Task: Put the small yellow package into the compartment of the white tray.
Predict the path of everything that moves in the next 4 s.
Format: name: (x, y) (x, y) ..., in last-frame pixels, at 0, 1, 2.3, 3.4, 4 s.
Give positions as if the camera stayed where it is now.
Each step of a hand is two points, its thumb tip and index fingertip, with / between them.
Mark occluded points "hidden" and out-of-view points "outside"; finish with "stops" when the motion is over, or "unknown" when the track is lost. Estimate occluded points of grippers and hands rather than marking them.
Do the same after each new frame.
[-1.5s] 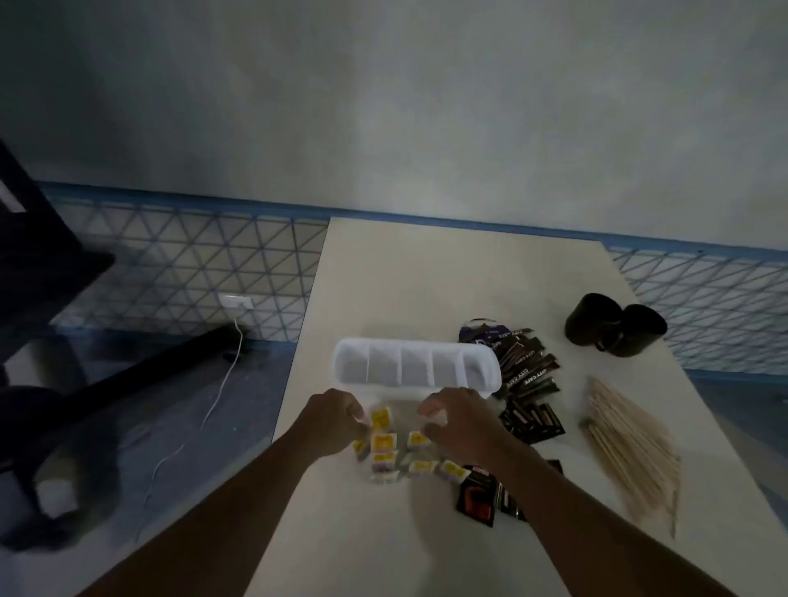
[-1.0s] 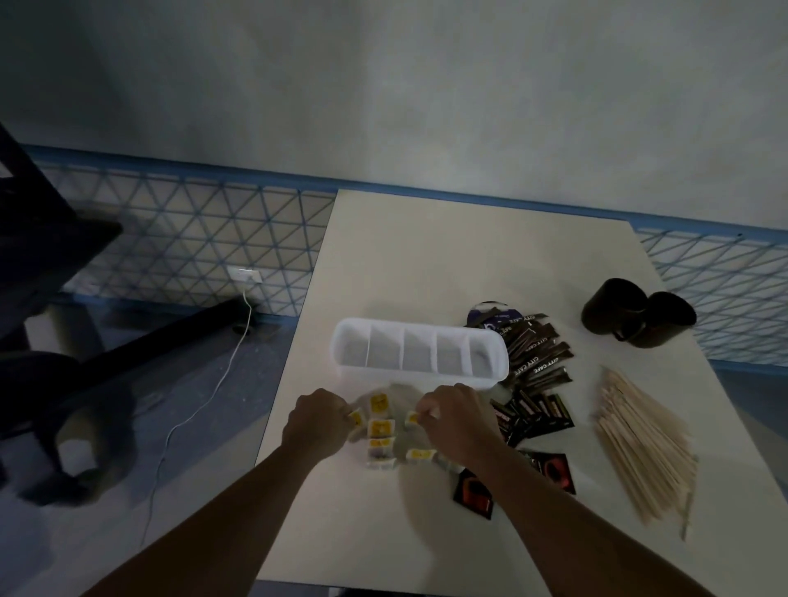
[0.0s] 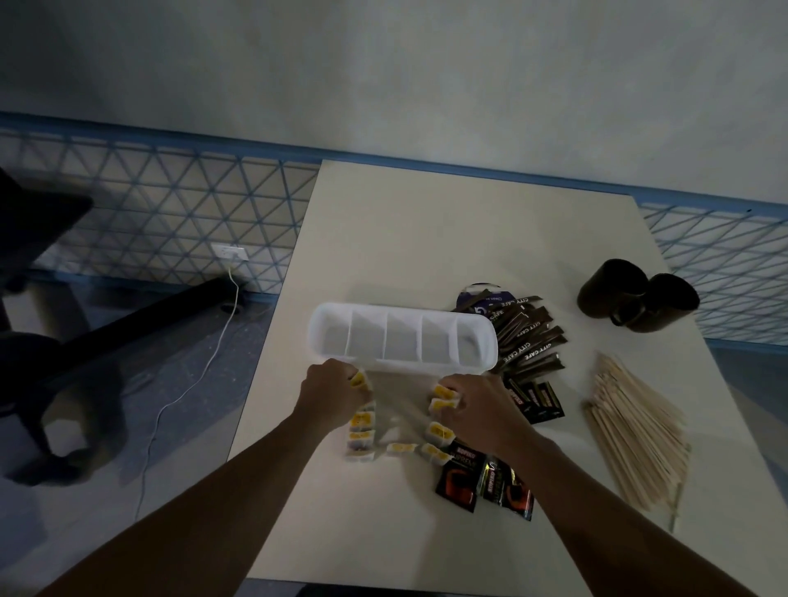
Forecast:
pair of small yellow packets: (361, 383) (320, 344) (338, 326) stops
pair of small yellow packets: (443, 398) (392, 352) (364, 331) stops
pair of small yellow packets: (362, 428) (362, 428) (362, 428) (361, 428) (353, 394)
pair of small yellow packets: (437, 443) (437, 443) (437, 443) (438, 438) (443, 405)
left hand: (372, 393)/(355, 399) (323, 336)/(310, 342) (332, 320)/(341, 301) (372, 441)/(368, 414) (351, 385)/(354, 383)
right hand: (438, 410)/(442, 405) (390, 344)/(397, 356) (371, 325)/(365, 313) (426, 451)/(433, 438) (446, 401)/(441, 408)

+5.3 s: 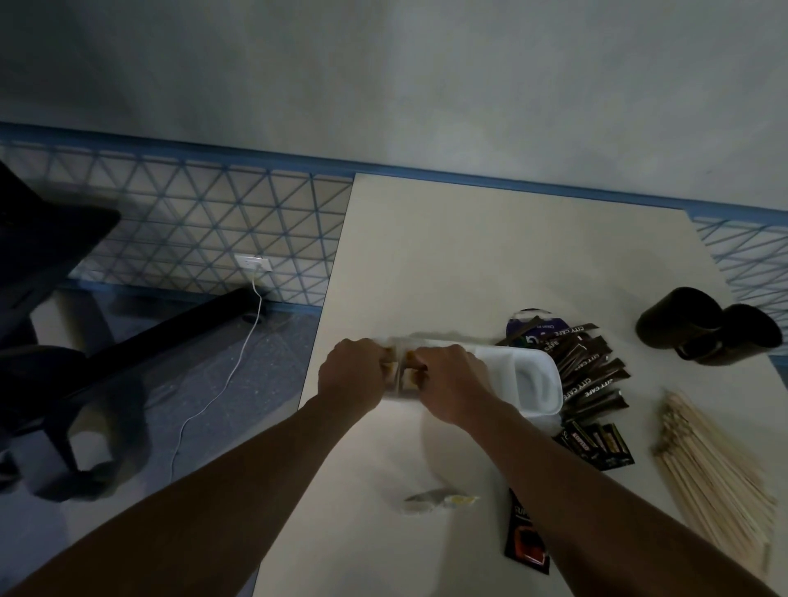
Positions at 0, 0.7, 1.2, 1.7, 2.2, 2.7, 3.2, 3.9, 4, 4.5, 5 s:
small yellow packet: (421, 503) (421, 503) (421, 503) (417, 500) (389, 409) (381, 355) (385, 364) (388, 372) (387, 373) (385, 381) (384, 386)
small yellow packet: (461, 500) (461, 500) (461, 500) (460, 502) (457, 438) (429, 368) (416, 366) (410, 379) (410, 380) (415, 384) (416, 389)
left hand: (380, 364)/(387, 354) (376, 363)/(383, 342) (436, 519)/(415, 477) (425, 500)/(424, 495) (402, 414)/(392, 401) (375, 348)/(382, 345) (393, 357)/(392, 350) (375, 366)/(390, 356) (374, 363)/(388, 358) (376, 366)/(387, 352) (370, 338)/(385, 337)
right hand: (422, 377)/(418, 375) (430, 365)/(422, 359) (449, 479)/(450, 467) (453, 510)/(450, 498) (449, 442)/(443, 433) (430, 366)/(437, 373) (419, 365)/(426, 375) (416, 379)/(420, 374) (417, 380)/(418, 375) (425, 378)/(427, 381) (429, 343)/(423, 353)

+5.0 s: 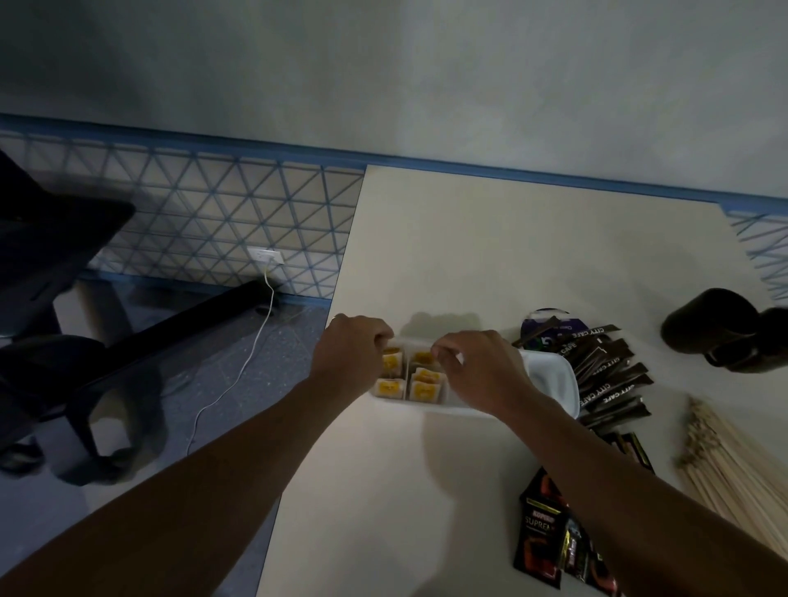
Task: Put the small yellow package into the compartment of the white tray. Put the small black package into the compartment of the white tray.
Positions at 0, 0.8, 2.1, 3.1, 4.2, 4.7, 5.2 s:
bunch of black coffee sachets: (560, 542) (560, 542) (560, 542) (560, 542) (594, 554) (607, 572) (579, 576)
left hand: (377, 339)/(393, 338) (380, 346)/(392, 348) (397, 336)/(398, 328) (531, 509)/(527, 507) (568, 566)/(538, 541) (549, 551)/(541, 558) (546, 565)/(545, 570)
right hand: (438, 345)/(433, 355) (433, 363)/(428, 362) (448, 358)/(443, 346) (634, 547)/(624, 538) (616, 548)/(633, 511) (671, 550)/(662, 559) (614, 592)/(617, 552)

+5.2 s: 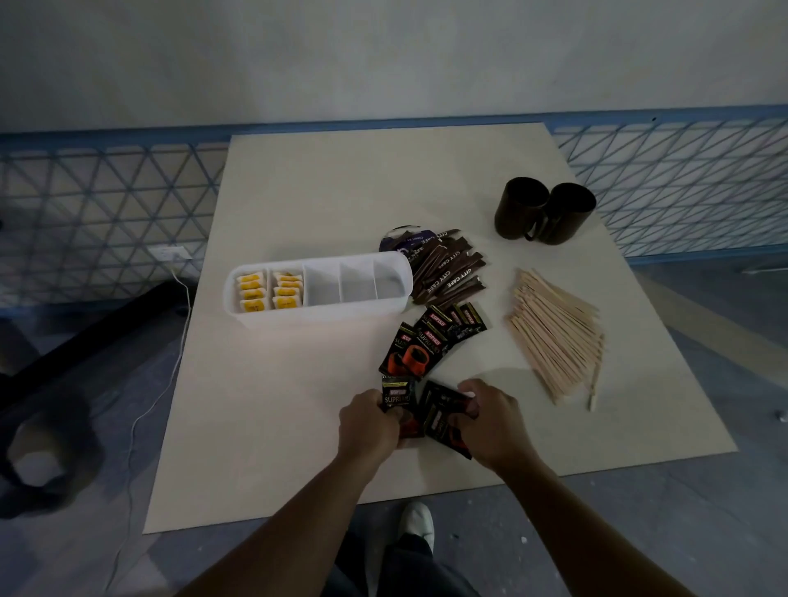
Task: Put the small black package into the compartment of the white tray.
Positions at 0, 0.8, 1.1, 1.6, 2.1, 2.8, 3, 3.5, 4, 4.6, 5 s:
bunch of black coffee sachets: (427, 412) (422, 417) (427, 410) (423, 381) (381, 352) (328, 300) (326, 288) (326, 279) stops
left hand: (399, 410)/(397, 413) (387, 406)/(392, 408) (382, 399)/(394, 399) (407, 370)/(429, 364) (384, 351)/(392, 339) (316, 295)/(314, 292) (312, 299)/(305, 274) (284, 317)/(275, 256) stops
right hand: (454, 416)/(458, 390) (443, 420)/(453, 407) (455, 405)/(456, 408) (438, 369)/(437, 366) (397, 353)/(388, 368) (325, 298)/(326, 302) (327, 287)/(331, 290) (334, 267)/(334, 272) (334, 276)/(324, 275) (339, 266)/(316, 249) (338, 265)/(319, 241)

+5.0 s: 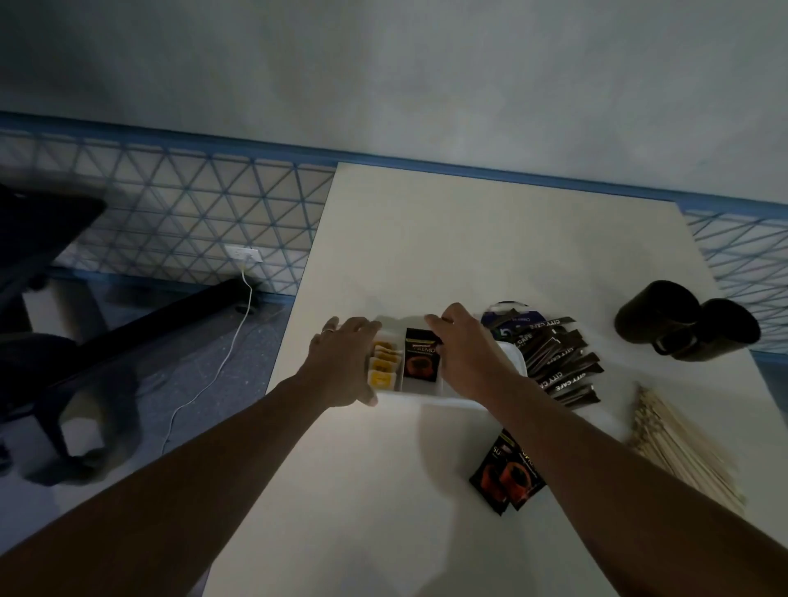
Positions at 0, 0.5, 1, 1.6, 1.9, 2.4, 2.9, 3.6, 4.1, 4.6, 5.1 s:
bunch of black coffee sachets: (506, 475) (506, 475) (523, 473) (521, 475) (519, 474) (517, 465) (492, 406) (446, 373) (419, 358) stops
left hand: (378, 405)/(377, 322) (472, 388)/(465, 354) (526, 488)/(489, 439) (522, 494)/(504, 440) (520, 496)/(507, 451) (518, 466)/(513, 458) (487, 409)/(486, 395) (433, 381)/(420, 357) (386, 400)/(377, 322) stops
right hand: (445, 350)/(427, 315) (507, 379)/(508, 351) (552, 460)/(560, 444) (532, 478)/(534, 460) (526, 479)/(530, 460) (534, 462)/(523, 452) (521, 418)/(502, 421) (459, 384)/(451, 371) (443, 357)/(440, 356) (423, 371)/(423, 350) (444, 366)/(430, 339)

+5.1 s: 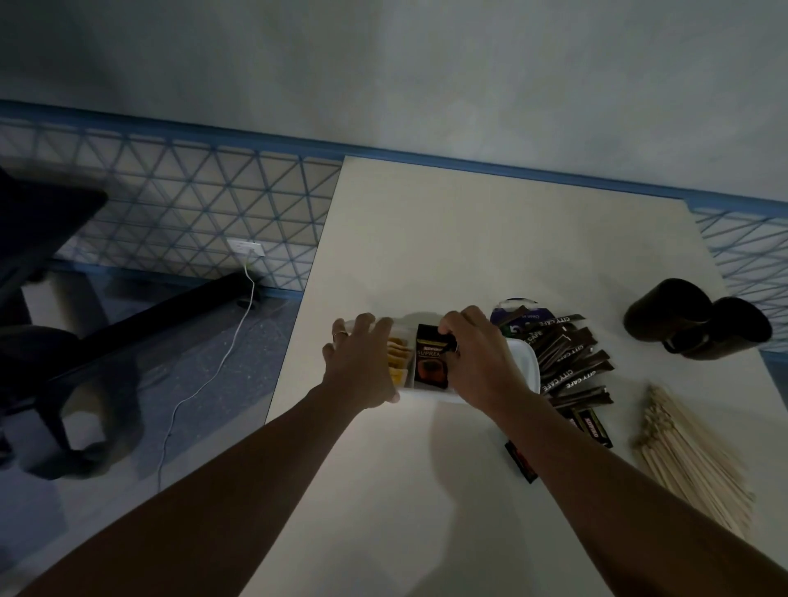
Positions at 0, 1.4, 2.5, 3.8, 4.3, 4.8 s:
bunch of black coffee sachets: (523, 460) (523, 460) (562, 448) (501, 376) (460, 370) (441, 359)
left hand: (402, 396)/(390, 323) (436, 386)/(418, 317) (541, 465)/(538, 438) (496, 370)/(488, 370) (455, 375)/(459, 363) (397, 389)/(378, 314)
right hand: (457, 363)/(443, 335) (476, 357)/(487, 312) (555, 445)/(568, 439) (520, 392)/(502, 400) (478, 385)/(471, 394) (457, 355)/(479, 375)

